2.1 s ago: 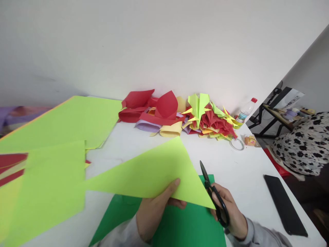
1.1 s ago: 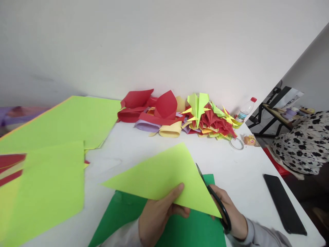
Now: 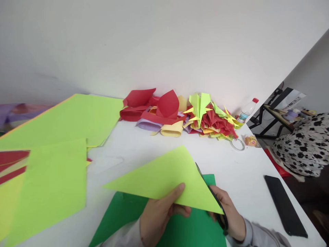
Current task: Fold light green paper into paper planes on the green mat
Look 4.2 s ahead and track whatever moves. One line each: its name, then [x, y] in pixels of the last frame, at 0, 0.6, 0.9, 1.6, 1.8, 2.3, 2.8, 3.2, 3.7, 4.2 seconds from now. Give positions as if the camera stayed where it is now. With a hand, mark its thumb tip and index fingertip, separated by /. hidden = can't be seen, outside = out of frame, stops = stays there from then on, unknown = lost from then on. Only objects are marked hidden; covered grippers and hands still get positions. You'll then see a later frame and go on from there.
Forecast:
light green paper square: [170, 178] [169, 178] [169, 178] [187, 186] [185, 186] [184, 186] [185, 184] [182, 183] [184, 183] [194, 190]
black scissors: [213, 196] [213, 195] [213, 195] [224, 181] [224, 180] [223, 180] [223, 179] [234, 169] [244, 153] [245, 154]
left hand: [190, 184]/[187, 185] [190, 185]/[187, 186] [190, 185]/[186, 185] [200, 200]/[197, 211] [200, 197]/[196, 211] [200, 199]/[196, 212] [199, 198]/[195, 210] [198, 197]/[192, 210] [197, 195]/[192, 205] [203, 205]/[201, 209]
right hand: [205, 196]/[203, 203] [206, 194]/[206, 204] [205, 196]/[206, 204] [208, 197]/[214, 182] [208, 195]/[213, 181] [207, 191]/[212, 180] [209, 187]/[212, 179] [230, 164]/[223, 170] [241, 157]/[244, 156] [219, 170]/[215, 171]

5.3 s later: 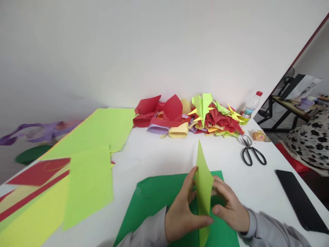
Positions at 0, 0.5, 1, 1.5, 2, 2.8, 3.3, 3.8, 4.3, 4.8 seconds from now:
light green paper square: [204, 187] [206, 184] [204, 190] [196, 174] [200, 173] [196, 182] [193, 184] [194, 182] [194, 176] [195, 173]
left hand: [212, 223]/[197, 167] [210, 214]/[196, 166] [208, 218]/[198, 166] [190, 186]/[190, 161] [186, 170]/[186, 166] [186, 189]/[201, 179] [202, 220]/[206, 186] [187, 224]/[199, 187] [192, 205]/[197, 185] [172, 201]/[183, 183]
right hand: [213, 212]/[201, 184] [211, 209]/[203, 187] [214, 209]/[202, 194] [219, 177]/[220, 185] [219, 178]/[223, 185] [218, 193]/[218, 198] [217, 181]/[217, 161] [221, 193]/[206, 183] [225, 212]/[204, 194] [224, 185]/[215, 185]

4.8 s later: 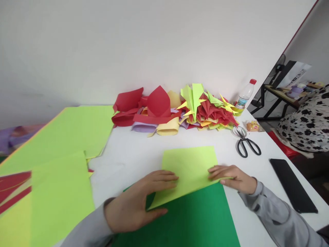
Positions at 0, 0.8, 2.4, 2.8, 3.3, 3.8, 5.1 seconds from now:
light green paper square: [189, 172] [189, 164] [190, 165] [186, 163] [186, 161] [187, 160] [191, 165]
left hand: [165, 205]/[176, 185] [168, 169]/[167, 178] [188, 181]/[188, 161] [187, 181]/[187, 159] [185, 181]/[186, 156] unknown
right hand: [221, 182]/[211, 182] [211, 161]/[215, 171] [208, 159]/[208, 150] [210, 155]/[207, 150] [212, 155]/[208, 147] [212, 155]/[209, 147] [210, 155]/[211, 149]

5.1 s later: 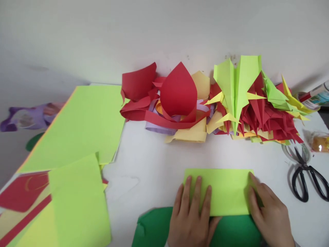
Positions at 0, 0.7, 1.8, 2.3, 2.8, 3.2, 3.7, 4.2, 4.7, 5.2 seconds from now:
light green paper square: [220, 192] [219, 191] [215, 189] [215, 189] [220, 190] [219, 188] [220, 187] stops
right hand: [251, 191]/[250, 175] [251, 191]/[249, 175] [253, 189]/[247, 171] [252, 188]/[246, 172] [248, 187]/[247, 172] [236, 191]/[247, 172] [233, 193]/[248, 171] [228, 198]/[248, 171] [227, 199]/[248, 171] [227, 201]/[248, 170]

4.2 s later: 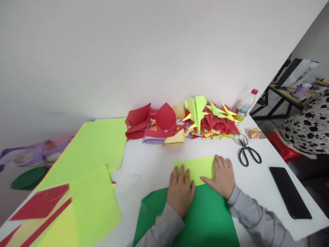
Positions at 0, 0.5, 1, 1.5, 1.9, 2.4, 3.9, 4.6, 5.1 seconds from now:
light green paper square: [195, 172] [195, 171] [195, 171] [195, 170] [195, 170] [197, 171] [195, 169] [200, 163] [193, 170]
left hand: [190, 180]/[188, 169] [197, 182]/[188, 167] [194, 182]/[189, 167] [196, 182]/[189, 166] [195, 181]/[189, 166] [187, 183]/[185, 168] [195, 183]/[199, 179] [177, 177]/[182, 177] [190, 182]/[195, 178]
right hand: [201, 175]/[213, 158] [201, 176]/[214, 158] [201, 177]/[214, 157] [200, 178]/[214, 157] [203, 177]/[214, 157] [219, 178]/[215, 158] [199, 180]/[197, 182] [209, 173]/[204, 172] [202, 180]/[198, 181]

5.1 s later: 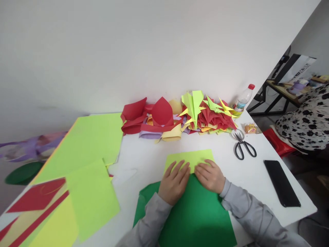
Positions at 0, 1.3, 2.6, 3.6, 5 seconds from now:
light green paper square: [190, 163] [186, 164] [191, 163] [198, 159] [180, 164]
left hand: [186, 174]/[192, 171] [188, 176]/[193, 173] [188, 175]/[192, 175] [179, 171]/[183, 172] [181, 174]/[188, 173]
right hand: [198, 173]/[194, 173] [196, 175]/[192, 176] [196, 175]/[192, 174] [205, 168]/[200, 167] [205, 167]/[200, 166]

